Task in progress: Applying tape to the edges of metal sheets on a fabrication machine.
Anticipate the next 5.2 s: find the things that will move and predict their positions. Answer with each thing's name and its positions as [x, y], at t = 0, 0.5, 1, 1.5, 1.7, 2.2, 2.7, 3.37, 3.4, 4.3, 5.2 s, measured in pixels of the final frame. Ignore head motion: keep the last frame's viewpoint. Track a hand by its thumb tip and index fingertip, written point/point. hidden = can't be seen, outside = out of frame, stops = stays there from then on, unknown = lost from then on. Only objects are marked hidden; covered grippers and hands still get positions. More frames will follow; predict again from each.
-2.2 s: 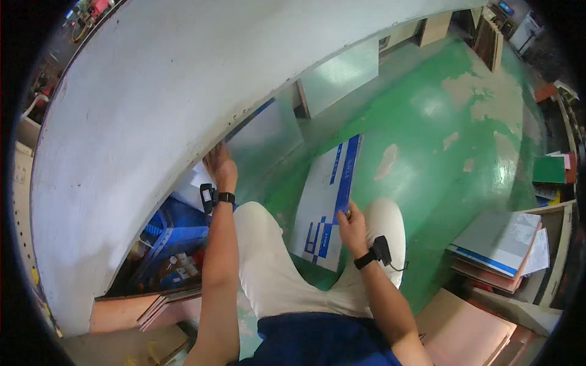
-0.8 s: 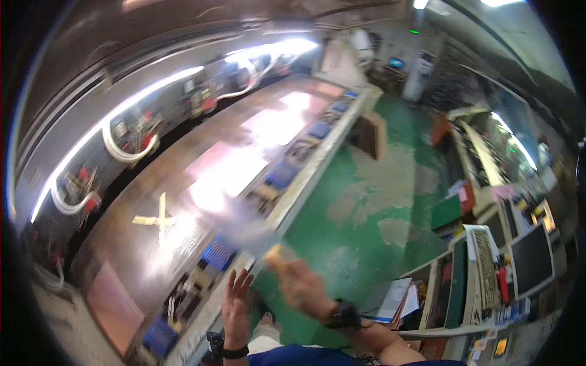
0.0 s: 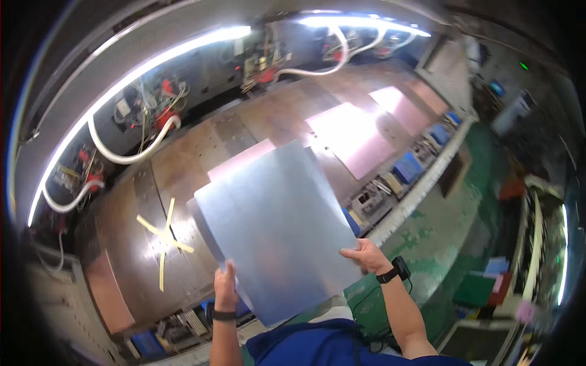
stack of thin metal sheets: [277, 231] [363, 151] [363, 142] stops
silver metal sheet: hidden [264, 215] [272, 215] [260, 200] stops
yellow tape roll: [397, 215] [420, 149] [336, 211] [329, 196] [329, 196] [329, 195] [319, 199] [320, 216] [312, 213] [281, 198] [281, 198]
yellow tape strip: hidden hidden hidden hidden hidden hidden hidden [272, 246] [271, 241] [273, 255] [288, 238]
left hand: [225, 263]/[233, 268] [228, 230]/[228, 233] [260, 272]/[258, 274] [261, 259]/[244, 250] [261, 260]/[244, 250] [261, 258]/[243, 247] [257, 257]/[235, 248] [231, 263]/[233, 264] [226, 266]/[228, 267] [249, 263]/[247, 264] [260, 253]/[249, 255]
right hand: [341, 251]/[340, 250] [411, 151]/[414, 150] [326, 229]/[328, 221] [318, 222]/[318, 201] [317, 221]/[316, 202] [317, 219]/[316, 200] [324, 204]/[322, 199] [313, 225]/[311, 223] [312, 218]/[310, 216] [301, 246]/[297, 246] [312, 219]/[317, 210]

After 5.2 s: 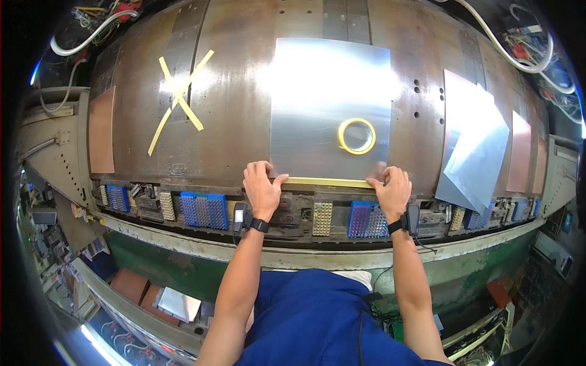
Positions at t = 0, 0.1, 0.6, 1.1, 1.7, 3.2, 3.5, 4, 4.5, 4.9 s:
yellow tape strip: hidden hidden hidden hidden hidden [183, 156] [287, 129] [318, 68] [226, 86] [263, 73]
left hand: [284, 174]/[270, 169] [285, 176]/[270, 170] [286, 178]/[270, 169] [282, 179]/[271, 175] [291, 180]/[281, 176] [171, 152]/[164, 152] [256, 121]/[241, 106] [252, 72]/[249, 74] [145, 80]/[143, 80] [196, 73]/[193, 74]
right hand: [368, 182]/[381, 177] [336, 187]/[349, 173] [355, 182]/[368, 178] [376, 183]/[388, 180] [377, 185]/[376, 181] [354, 153]/[379, 111] [298, 150]/[293, 127] [371, 70]/[375, 70] [299, 99]/[300, 100] [331, 91]/[333, 92]

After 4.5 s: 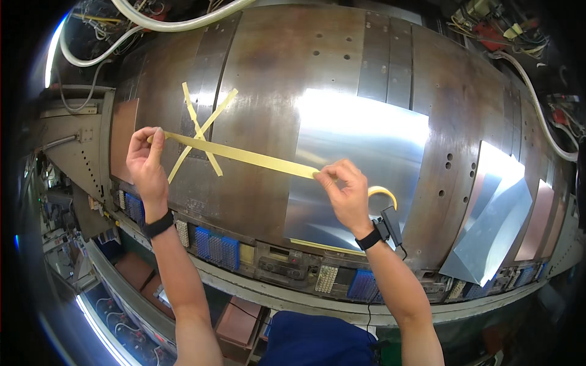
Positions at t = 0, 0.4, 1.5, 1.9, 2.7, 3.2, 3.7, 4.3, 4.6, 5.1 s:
yellow tape strip: [243, 156] [286, 136] [125, 268] [110, 289] [176, 281] [183, 275] [180, 270] [143, 241] [104, 233] [150, 263]
left hand: [159, 133]/[156, 131] [214, 124]/[211, 123] [110, 300]/[108, 298] [90, 331]/[86, 326] [149, 288]/[151, 285] [157, 278]/[158, 274] [162, 271]/[162, 268] [96, 241]/[99, 236] [77, 246]/[79, 239] [119, 271]/[121, 267]
right hand: [320, 175]/[321, 175] [356, 163]/[359, 163] [492, 292]/[499, 281] [455, 321]/[458, 314] [351, 350]/[337, 339] [338, 344]/[334, 333] [372, 334]/[367, 324] [379, 365]/outside [325, 365]/[321, 357] outside/[319, 359]

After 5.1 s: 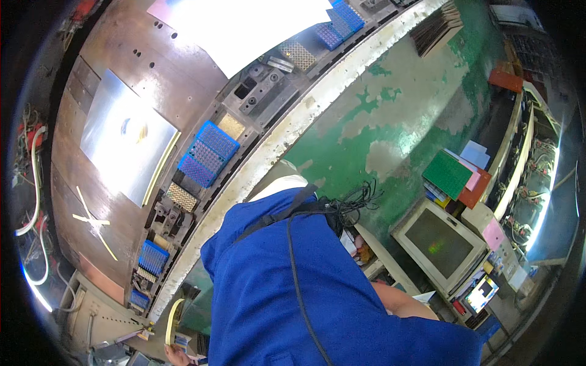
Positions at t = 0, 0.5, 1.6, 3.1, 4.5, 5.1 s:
yellow tape strip: [172, 318] [172, 309] [167, 300] hidden [162, 315] [105, 182]
left hand: [162, 342]/[163, 339] [158, 328]/[159, 327] [154, 314]/[155, 313] [234, 318]/[232, 318] [148, 316]/[146, 317] [98, 179]/[95, 180]
right hand: [336, 261]/[331, 255] [339, 245]/[337, 237] [404, 145]/[401, 144] [341, 250]/[338, 250] [367, 237]/[360, 237] [131, 72]/[130, 55]

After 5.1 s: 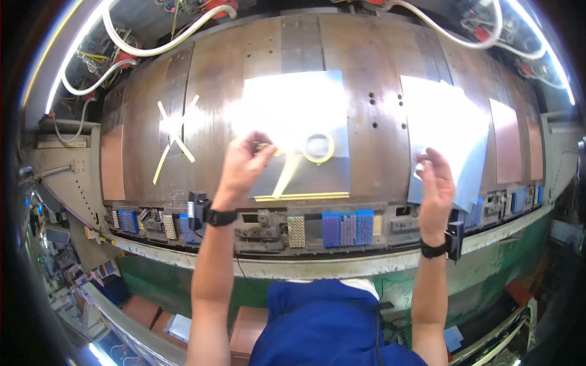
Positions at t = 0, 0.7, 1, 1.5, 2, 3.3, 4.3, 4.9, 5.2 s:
yellow tape roll: [319, 147] [319, 147] [319, 147] [319, 147] [319, 147] [319, 147] [343, 143] [331, 142] [331, 142]
yellow tape strip: [288, 169] [279, 82] [289, 77] stops
yellow tape strip: hidden hidden hidden hidden hidden hidden [194, 183] [240, 162] [244, 148]
left hand: [273, 150]/[271, 147] [231, 83]/[228, 85] [250, 81]/[242, 80] [249, 83]/[241, 79] [255, 87]/[257, 81] [267, 122]/[252, 102] [186, 204]/[180, 206] [236, 208]/[233, 210] [256, 196]/[255, 199]
right hand: [425, 167]/[428, 148] [336, 84]/[340, 85] [340, 76]/[345, 77] [307, 89]/[305, 72] [335, 91]/[336, 75] [338, 127]/[334, 110] [336, 156]/[348, 130] [271, 115]/[276, 114] [252, 108]/[255, 106]

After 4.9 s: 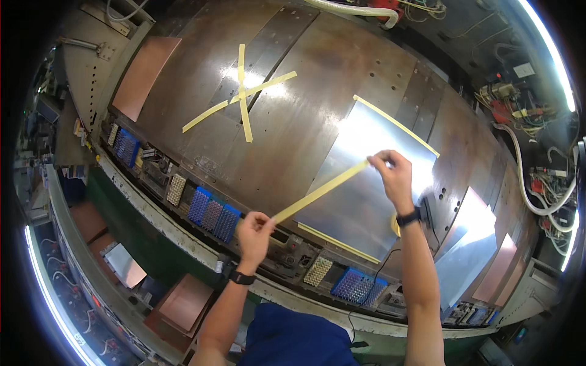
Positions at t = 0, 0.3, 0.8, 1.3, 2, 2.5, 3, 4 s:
stack of thin metal sheets: [467, 256] [467, 256] [467, 256] [467, 256] [467, 256] [467, 256] [461, 260] [484, 270]
yellow tape roll: [396, 225] [396, 225] [396, 225] [396, 225] [408, 225] [412, 225] [462, 311] [495, 307]
yellow tape strip: [320, 191] [321, 169] [321, 166] [321, 163] [328, 170] stops
left hand: [273, 219]/[268, 219] [296, 215]/[292, 217] [297, 211]/[286, 211] [298, 218]/[298, 214] [323, 156]/[325, 153] [312, 168]/[313, 152] [376, 251]/[381, 241] [411, 271]/[409, 266]
right hand: [371, 158]/[373, 159] [343, 126]/[347, 126] [341, 126]/[362, 106] [323, 215]/[336, 186] [408, 249]/[409, 231] [416, 242]/[415, 236] [452, 311]/[452, 307] [491, 301]/[492, 300]

